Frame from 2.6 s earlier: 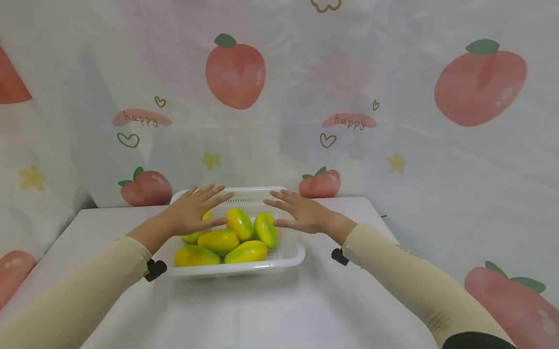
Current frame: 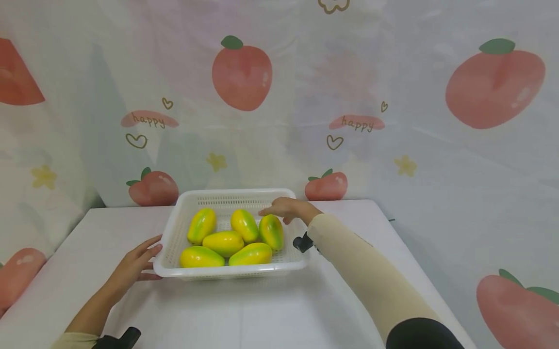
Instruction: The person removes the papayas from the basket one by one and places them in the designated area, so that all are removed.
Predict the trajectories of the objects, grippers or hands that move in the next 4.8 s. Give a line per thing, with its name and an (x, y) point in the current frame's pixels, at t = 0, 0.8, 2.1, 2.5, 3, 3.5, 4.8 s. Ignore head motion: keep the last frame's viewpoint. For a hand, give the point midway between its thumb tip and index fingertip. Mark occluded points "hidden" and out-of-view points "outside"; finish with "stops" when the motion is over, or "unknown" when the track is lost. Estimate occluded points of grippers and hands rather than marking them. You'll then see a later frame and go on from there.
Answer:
yellow-green papaya: (272, 233) (273, 233) (273, 234) (274, 233) (275, 229) (276, 222) (286, 208)
right hand: (275, 212) (278, 221) (277, 228) (278, 227) (280, 221) (283, 212) (299, 198)

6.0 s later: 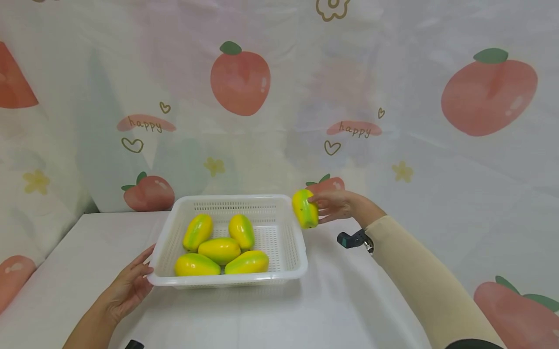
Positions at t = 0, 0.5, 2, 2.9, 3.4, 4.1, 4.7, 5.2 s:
yellow-green papaya: (305, 208) (309, 213) (317, 228) (318, 233) (317, 233) (311, 232) stops
right hand: (318, 198) (323, 203) (330, 217) (331, 224) (330, 223) (331, 218) (315, 199) (279, 198)

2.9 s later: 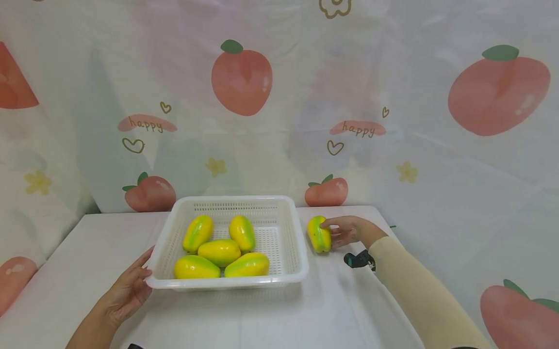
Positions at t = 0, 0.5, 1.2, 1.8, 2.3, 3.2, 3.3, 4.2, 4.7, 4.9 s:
right hand: (333, 225) (333, 225) (334, 220) (317, 200) (280, 199) (260, 222) (258, 224) (255, 228) stops

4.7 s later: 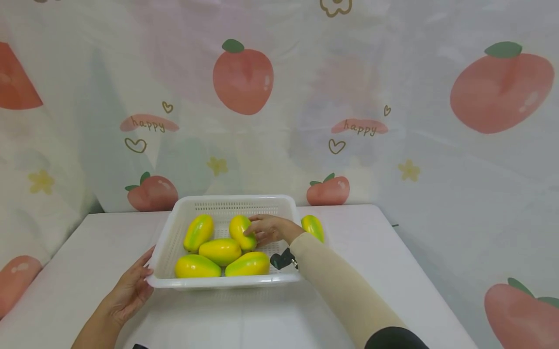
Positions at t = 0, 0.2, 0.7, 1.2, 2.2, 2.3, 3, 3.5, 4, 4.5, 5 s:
yellow-green papaya: (243, 233) (243, 233) (244, 232) (248, 228) (254, 223) (255, 223) (268, 215) (278, 212) (292, 210) (308, 208) (321, 209)
right hand: (255, 227) (256, 226) (257, 224) (262, 222) (267, 217) (267, 216) (280, 209) (292, 204) (307, 202) (322, 202) (335, 204)

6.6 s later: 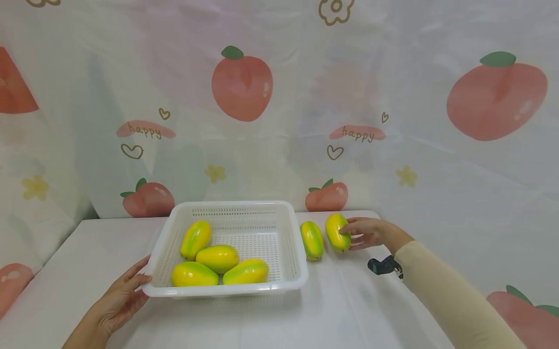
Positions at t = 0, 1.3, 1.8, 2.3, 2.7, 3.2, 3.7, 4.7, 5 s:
right hand: (351, 227) (351, 230) (344, 213) (317, 206) (285, 209) (245, 229) (233, 235) (229, 248) (230, 250)

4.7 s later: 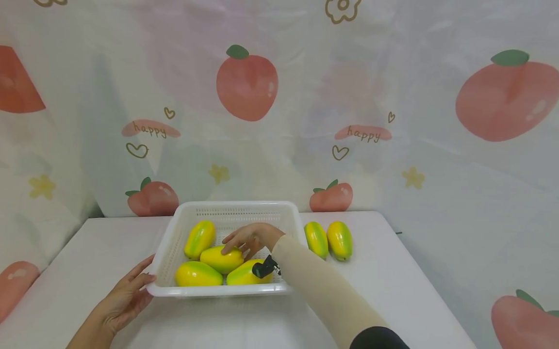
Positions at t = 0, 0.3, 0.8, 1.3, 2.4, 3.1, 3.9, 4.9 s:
yellow-green papaya: (222, 259) (223, 259) (224, 259) (225, 257) (231, 250) (248, 242) (261, 236) (273, 224)
right hand: (232, 248) (233, 250) (235, 250) (236, 249) (242, 244) (257, 235) (270, 229) (282, 219)

